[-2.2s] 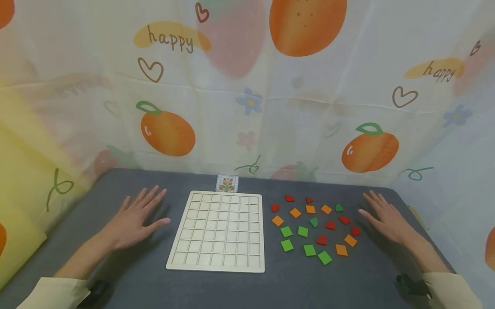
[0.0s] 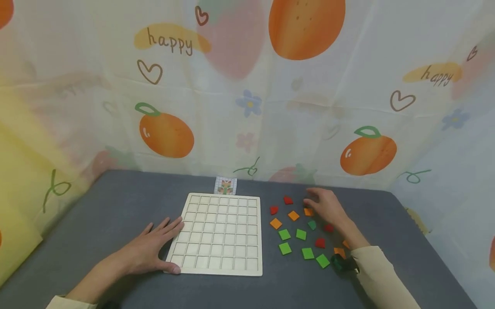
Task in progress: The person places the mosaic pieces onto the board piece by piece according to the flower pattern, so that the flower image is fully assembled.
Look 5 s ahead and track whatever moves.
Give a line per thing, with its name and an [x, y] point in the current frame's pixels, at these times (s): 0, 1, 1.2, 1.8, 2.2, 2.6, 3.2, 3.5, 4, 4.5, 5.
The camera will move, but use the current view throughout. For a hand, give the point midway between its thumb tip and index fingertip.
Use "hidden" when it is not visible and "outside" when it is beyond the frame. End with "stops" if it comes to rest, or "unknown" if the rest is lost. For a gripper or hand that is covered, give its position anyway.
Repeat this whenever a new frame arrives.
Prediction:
red quarter-circle tile: [288, 200] [287, 200] [287, 199] [287, 199] [284, 197] [280, 196] [259, 201] [249, 203] [237, 207] [233, 210] [233, 210]
right hand: [300, 195] [282, 198] [281, 198] [280, 200] [278, 197] [272, 195] [253, 196] [243, 198] [230, 201] [225, 204] [225, 205]

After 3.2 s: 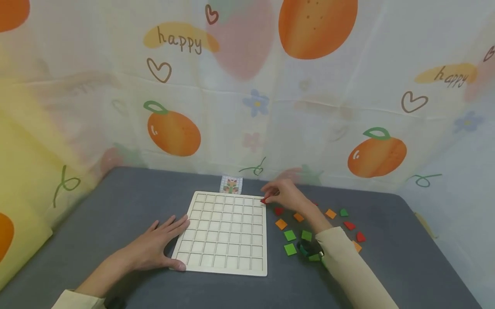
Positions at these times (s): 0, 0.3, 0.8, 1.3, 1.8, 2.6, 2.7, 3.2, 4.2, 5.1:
red quarter-circle tile: [265, 201] [255, 203] [242, 207] [239, 209] stops
right hand: [259, 196] [249, 197] [236, 200] [231, 203] [230, 204] [231, 205] [232, 204] [258, 192] [303, 200] [304, 199]

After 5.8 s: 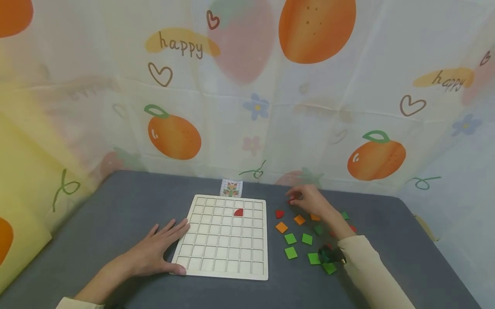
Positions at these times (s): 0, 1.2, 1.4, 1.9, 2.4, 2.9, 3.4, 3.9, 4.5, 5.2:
red triangle tile: [292, 198] [247, 199] [240, 201] [227, 207] stops
right hand: [283, 199] [239, 199] [232, 201] [220, 206] [221, 205] [221, 206] [235, 203] [262, 202] [273, 209] [269, 209]

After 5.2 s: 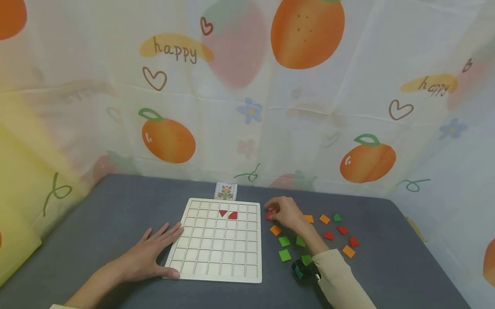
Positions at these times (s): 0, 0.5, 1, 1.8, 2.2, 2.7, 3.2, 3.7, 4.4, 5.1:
red quarter-circle tile: [270, 215] [265, 212] [252, 208] [223, 212] [217, 210] [211, 213] stops
right hand: [263, 212] [257, 208] [243, 205] [218, 206] [209, 207] [203, 208] [205, 209] [204, 210] [213, 210] [246, 217]

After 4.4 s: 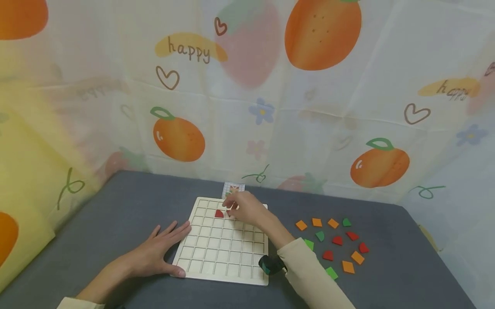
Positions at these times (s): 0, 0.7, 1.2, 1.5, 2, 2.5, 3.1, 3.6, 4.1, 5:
orange square tile: [283, 232] [283, 232] [283, 232] [283, 233] [285, 233] [283, 230] [265, 223] [249, 222] [237, 221] [228, 223]
right hand: [221, 210] [254, 219] [275, 226] [277, 231] [279, 228] [277, 225] [259, 218] [243, 216] [231, 216] [222, 217]

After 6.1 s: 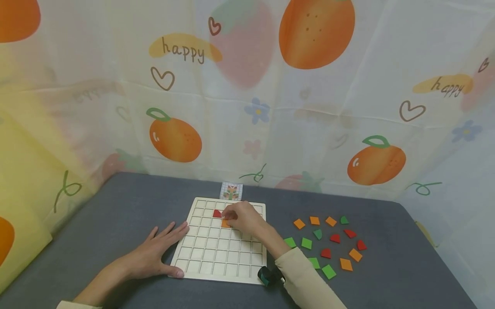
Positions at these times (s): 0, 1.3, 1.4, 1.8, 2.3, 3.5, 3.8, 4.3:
orange square tile: hidden hidden [298, 225] [300, 227] [301, 227] [270, 222] [261, 222] [246, 221]
right hand: [220, 219] [283, 217] [288, 218] [294, 222] [294, 224] [264, 216] [254, 216] [240, 215]

